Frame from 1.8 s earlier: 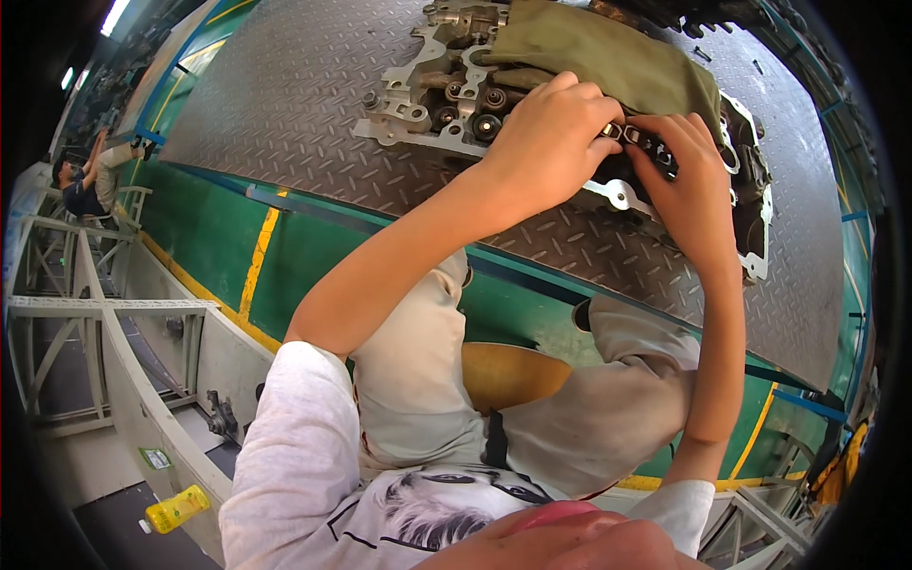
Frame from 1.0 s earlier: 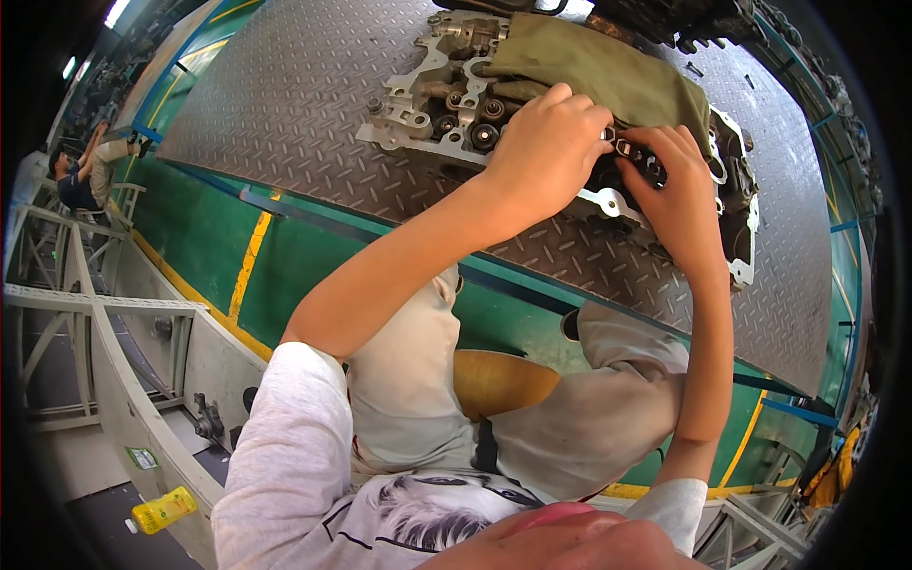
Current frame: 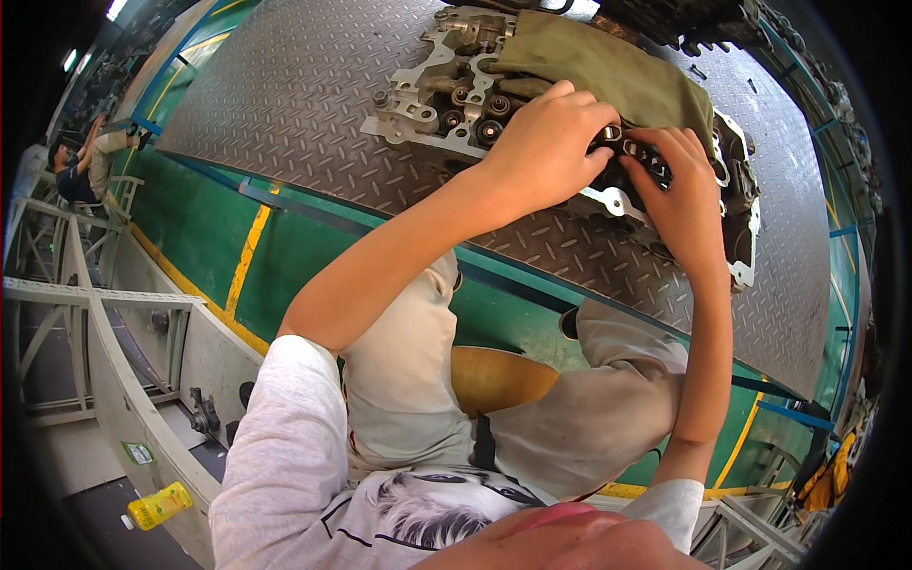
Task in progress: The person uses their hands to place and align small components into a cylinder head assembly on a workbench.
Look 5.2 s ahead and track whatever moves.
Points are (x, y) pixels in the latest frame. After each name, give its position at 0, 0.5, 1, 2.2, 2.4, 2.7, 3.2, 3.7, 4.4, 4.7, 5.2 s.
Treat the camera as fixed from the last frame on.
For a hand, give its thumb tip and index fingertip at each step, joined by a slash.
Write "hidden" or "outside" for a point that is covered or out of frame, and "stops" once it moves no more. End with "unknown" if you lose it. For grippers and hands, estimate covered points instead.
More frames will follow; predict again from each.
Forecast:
left hand: (604, 155)/(608, 124) (602, 152)/(607, 127) (608, 155)/(607, 128) (586, 153)/(605, 146) (587, 151)/(605, 143) (587, 150)/(599, 151) (590, 143)/(602, 147) (598, 137)/(611, 128) (601, 136)/(605, 121) (602, 137)/(606, 122) (608, 147)/(609, 127)

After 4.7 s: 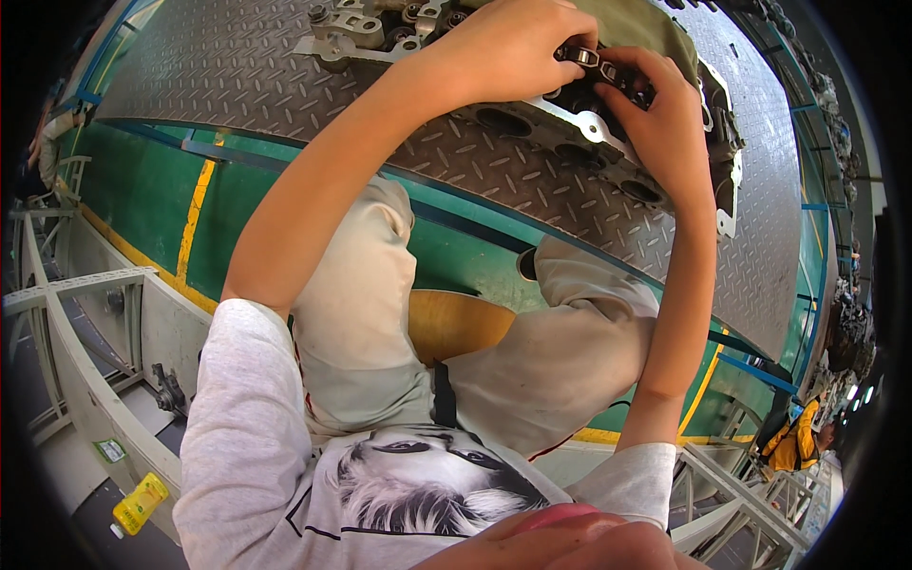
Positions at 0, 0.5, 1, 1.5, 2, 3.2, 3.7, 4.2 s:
small metal roller rocker arm: (608, 70) (608, 73) (607, 72) (610, 69) (610, 70) (610, 69) (609, 61) (637, 58)
right hand: (607, 88)/(607, 55) (607, 92)/(608, 57) (607, 88)/(609, 47) (610, 87)/(611, 49) (612, 85)/(612, 58) (601, 76)/(609, 51) (615, 65)/(616, 50) (644, 63)/(642, 47)

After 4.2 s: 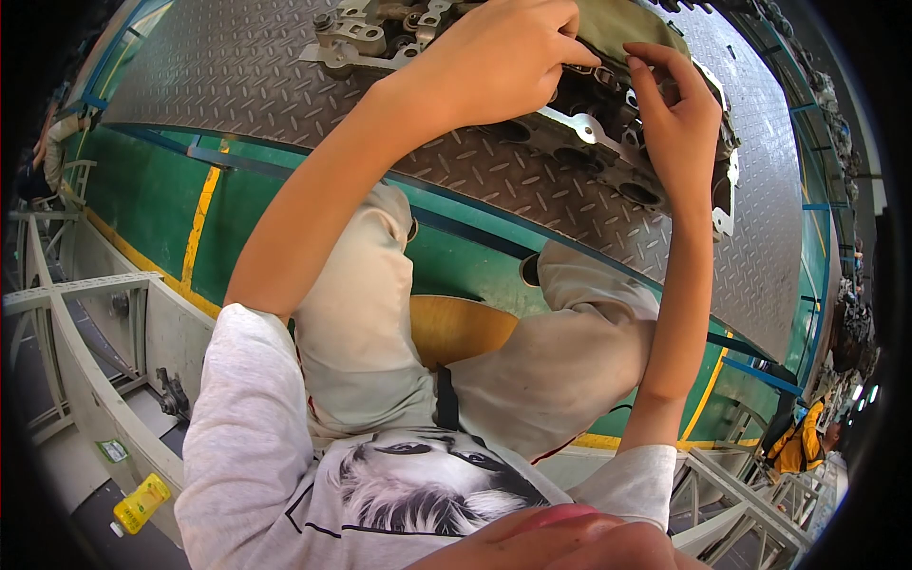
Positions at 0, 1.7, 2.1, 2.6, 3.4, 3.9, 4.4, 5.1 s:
small metal roller rocker arm: (630, 61) (600, 73) (601, 76) (594, 68) hidden hidden hidden hidden
left hand: (557, 67)/(586, 60) (574, 71)/(582, 56) (575, 71)/(578, 59) (572, 73)/(570, 47) (580, 94)/(570, 91) (581, 96)/(571, 88) (589, 108)/(562, 97) (597, 122)/(569, 100)
right hand: (636, 66)/(634, 50) (595, 85)/(603, 62) (596, 86)/(601, 62) (597, 84)/(604, 58) (617, 87)/(613, 64) stops

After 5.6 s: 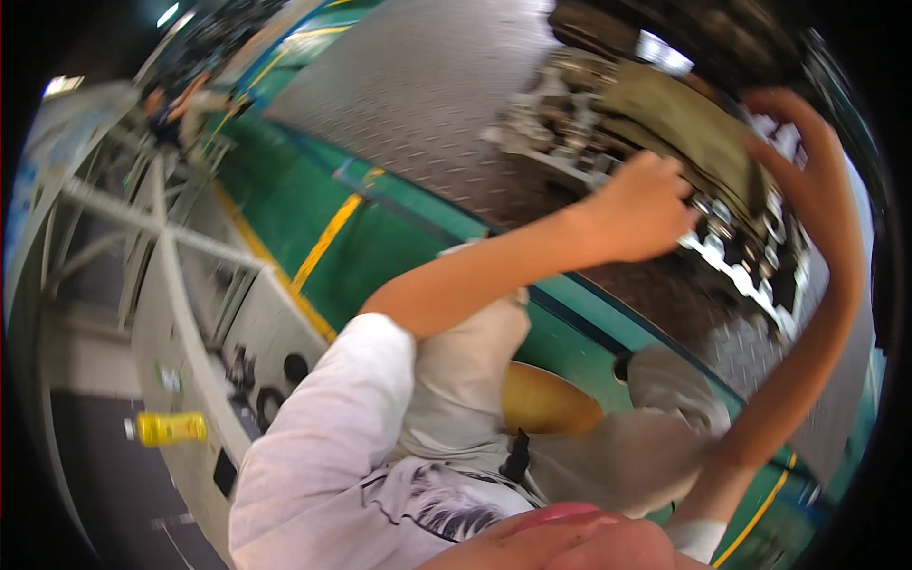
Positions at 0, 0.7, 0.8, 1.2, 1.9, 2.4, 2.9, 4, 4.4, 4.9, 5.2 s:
small metal roller rocker arm: hidden (662, 186) (663, 181) (674, 179) (677, 163) (670, 157) (674, 157) (677, 160) (678, 158) (681, 161) (686, 176)
left hand: (687, 227)/(665, 218) (652, 199)/(667, 186) (654, 197)/(668, 188) (668, 194)/(674, 177) (675, 177)/(671, 154) (674, 177)/(660, 145) (678, 161)/(660, 142) (680, 167)/(677, 148) (680, 166)/(676, 145) (684, 179)/(686, 154) (685, 192)/(691, 170)
right hand: (760, 137)/(757, 94) (686, 226)/(691, 200) (689, 228)/(693, 201) (693, 235)/(697, 207) (697, 223)/(697, 211) (699, 196)/(710, 181) (721, 188)/(734, 187) (721, 187)/(728, 181) (719, 185)/(725, 177) (706, 192)/(719, 178) (710, 201)/(719, 179)

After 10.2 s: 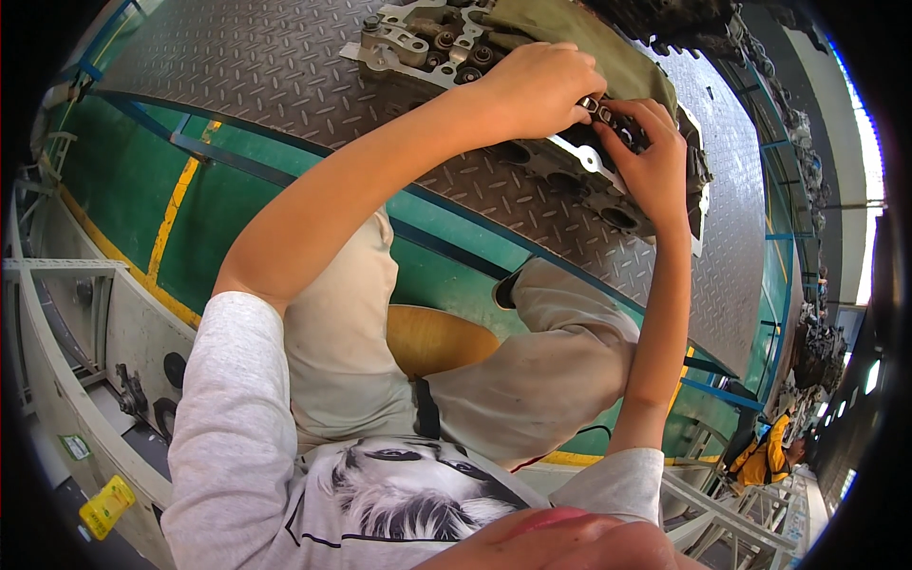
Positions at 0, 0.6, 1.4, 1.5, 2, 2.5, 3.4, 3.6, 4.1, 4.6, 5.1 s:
left hand: (584, 118)/(586, 98) (585, 113)/(593, 96) (585, 114)/(590, 98) (586, 115)/(591, 99) (586, 117)/(592, 99) (578, 112)/(587, 91) (574, 111)/(583, 93) (575, 107)/(587, 89) (577, 109)/(593, 90) (583, 98)/(589, 83) (587, 95)/(580, 78)
right hand: (602, 127)/(609, 107) (606, 126)/(612, 105) (604, 126)/(612, 108) (605, 127)/(611, 108) (606, 126)/(614, 106) (602, 124)/(611, 105) (596, 119)/(607, 101) (595, 121)/(604, 102) (596, 122)/(605, 106) (610, 113)/(612, 101) (621, 112)/(614, 98)

